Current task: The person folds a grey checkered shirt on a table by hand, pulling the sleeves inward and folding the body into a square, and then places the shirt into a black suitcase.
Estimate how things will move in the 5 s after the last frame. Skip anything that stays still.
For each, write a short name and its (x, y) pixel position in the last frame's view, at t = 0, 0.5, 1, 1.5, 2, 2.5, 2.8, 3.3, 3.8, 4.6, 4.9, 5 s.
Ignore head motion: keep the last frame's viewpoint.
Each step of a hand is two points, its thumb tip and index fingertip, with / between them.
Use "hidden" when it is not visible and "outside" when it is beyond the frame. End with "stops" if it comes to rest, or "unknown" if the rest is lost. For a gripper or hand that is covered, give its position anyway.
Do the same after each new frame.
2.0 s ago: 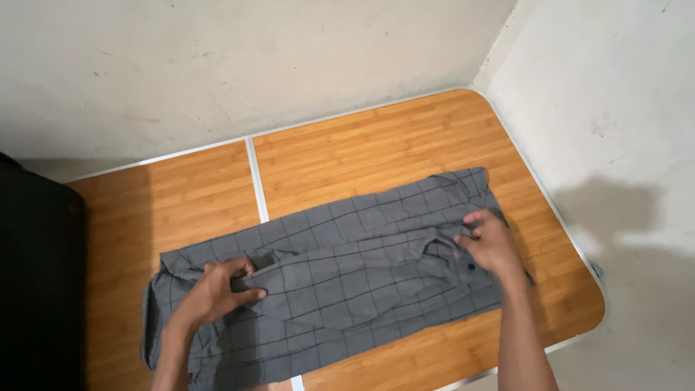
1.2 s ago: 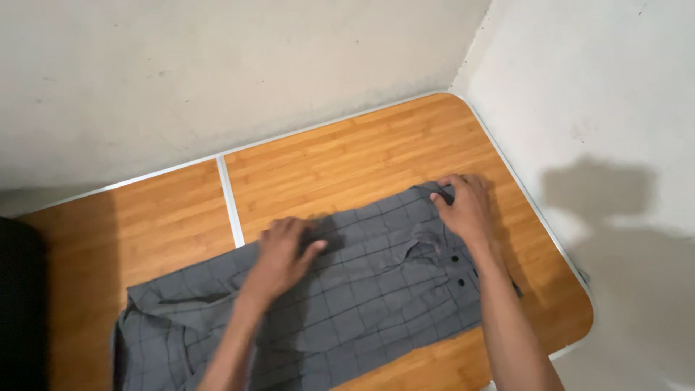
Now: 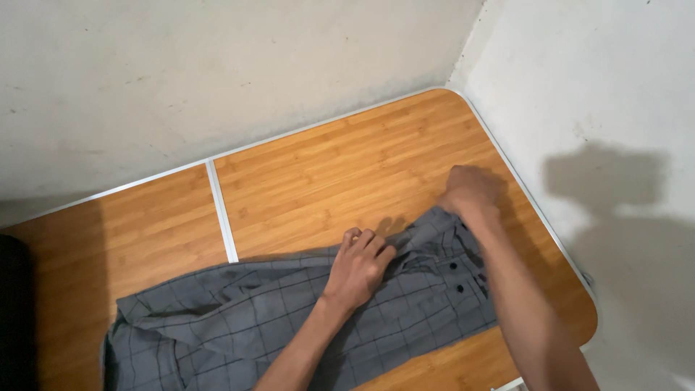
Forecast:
left hand: (383, 260)/(390, 254) (388, 283)/(395, 276) (390, 306)/(392, 302) (392, 261)/(389, 249) (408, 242)/(419, 223) (427, 249)/(432, 231) (430, 218)/(423, 193) (381, 292)/(362, 254) (286, 312)/(269, 278) (260, 327)/(228, 294) (328, 302)/(319, 278) (387, 268)/(384, 245)
right hand: (446, 203)/(453, 191) (421, 238)/(430, 228) (473, 228)/(467, 227) (472, 222)/(474, 220) (465, 275)/(464, 265) (469, 263)/(467, 268) (467, 224)/(478, 198) (449, 209)/(453, 189) (448, 253)/(461, 237) (436, 252)/(444, 223) (476, 256)/(509, 238) (485, 269)/(524, 258)

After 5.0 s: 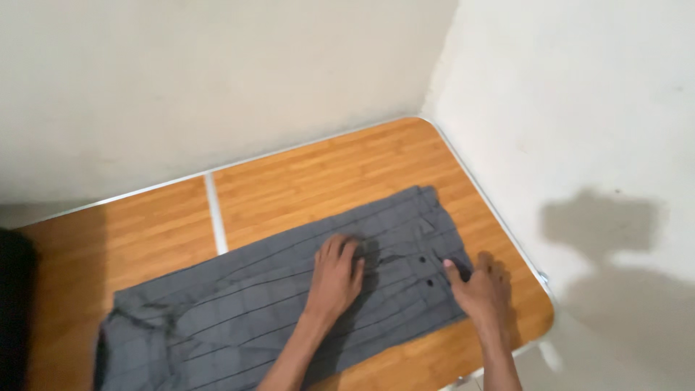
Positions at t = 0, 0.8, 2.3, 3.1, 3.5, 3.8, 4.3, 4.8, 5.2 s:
grey checkered shirt: (293, 306) (300, 298) (295, 303) (242, 325) (239, 328) (233, 327) (229, 328) (229, 331) (198, 350)
left hand: (357, 263)/(355, 242) (405, 209)/(406, 196) (395, 213)/(405, 209) (241, 258)/(248, 252) (231, 268)/(240, 258) (258, 279)/(248, 254) (267, 306)/(250, 273) (262, 328)/(244, 299) (187, 341)/(208, 315)
right hand: (447, 267)/(482, 258) (447, 293)/(468, 281) (447, 304)/(453, 298) (287, 367)/(281, 363) (270, 382)/(264, 375) (279, 349)/(280, 342) (280, 332)/(293, 294) (318, 286)/(334, 271) (221, 336)/(249, 281)

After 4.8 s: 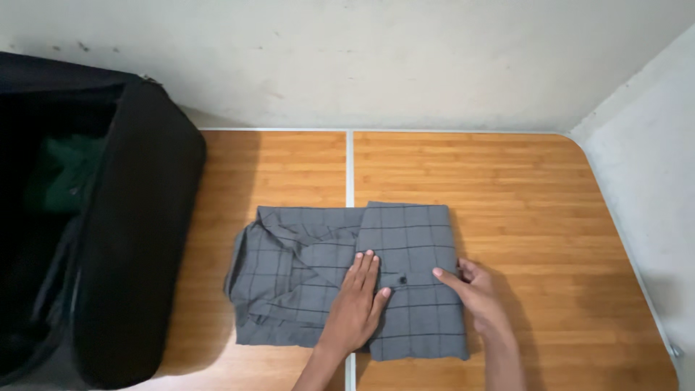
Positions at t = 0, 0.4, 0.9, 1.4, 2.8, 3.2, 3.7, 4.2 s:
grey checkered shirt: (350, 280) (328, 286) (282, 281) (280, 282) (360, 301) (372, 307) (381, 291) (389, 229)
left hand: (387, 288)/(372, 257) (326, 275)/(337, 260) (252, 273)/(254, 255) (268, 276)/(251, 248) (362, 307)/(343, 296) (328, 254)/(329, 222) (327, 262)/(326, 238) (335, 260)/(331, 268)
right hand: (437, 269)/(449, 261) (363, 281)/(390, 242) (264, 302)/(260, 282) (286, 298)/(290, 265) (389, 257)/(395, 242) (408, 279)/(433, 241) (426, 271)/(431, 247) (452, 282)/(460, 255)

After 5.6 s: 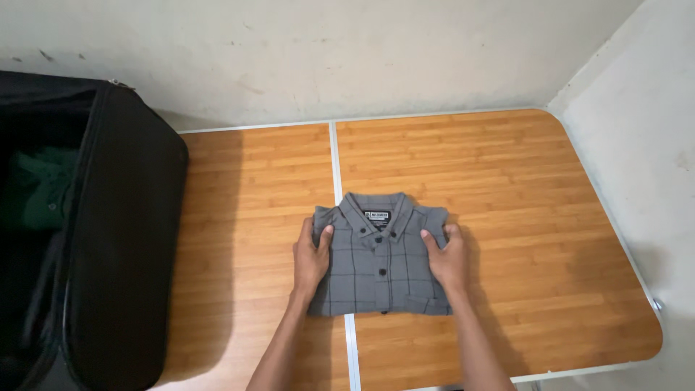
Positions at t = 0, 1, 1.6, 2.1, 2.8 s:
grey checkered shirt: (381, 261) (378, 269) (371, 284) (331, 289) (28, 252)
left hand: (331, 225)/(321, 218) (331, 252)/(310, 229) (315, 266)/(301, 261) (259, 267)/(247, 264) outside
right hand: (424, 233)/(439, 230) (415, 243)/(426, 217) (410, 260)/(436, 256) (382, 258)/(392, 249) (110, 162)/(142, 148)

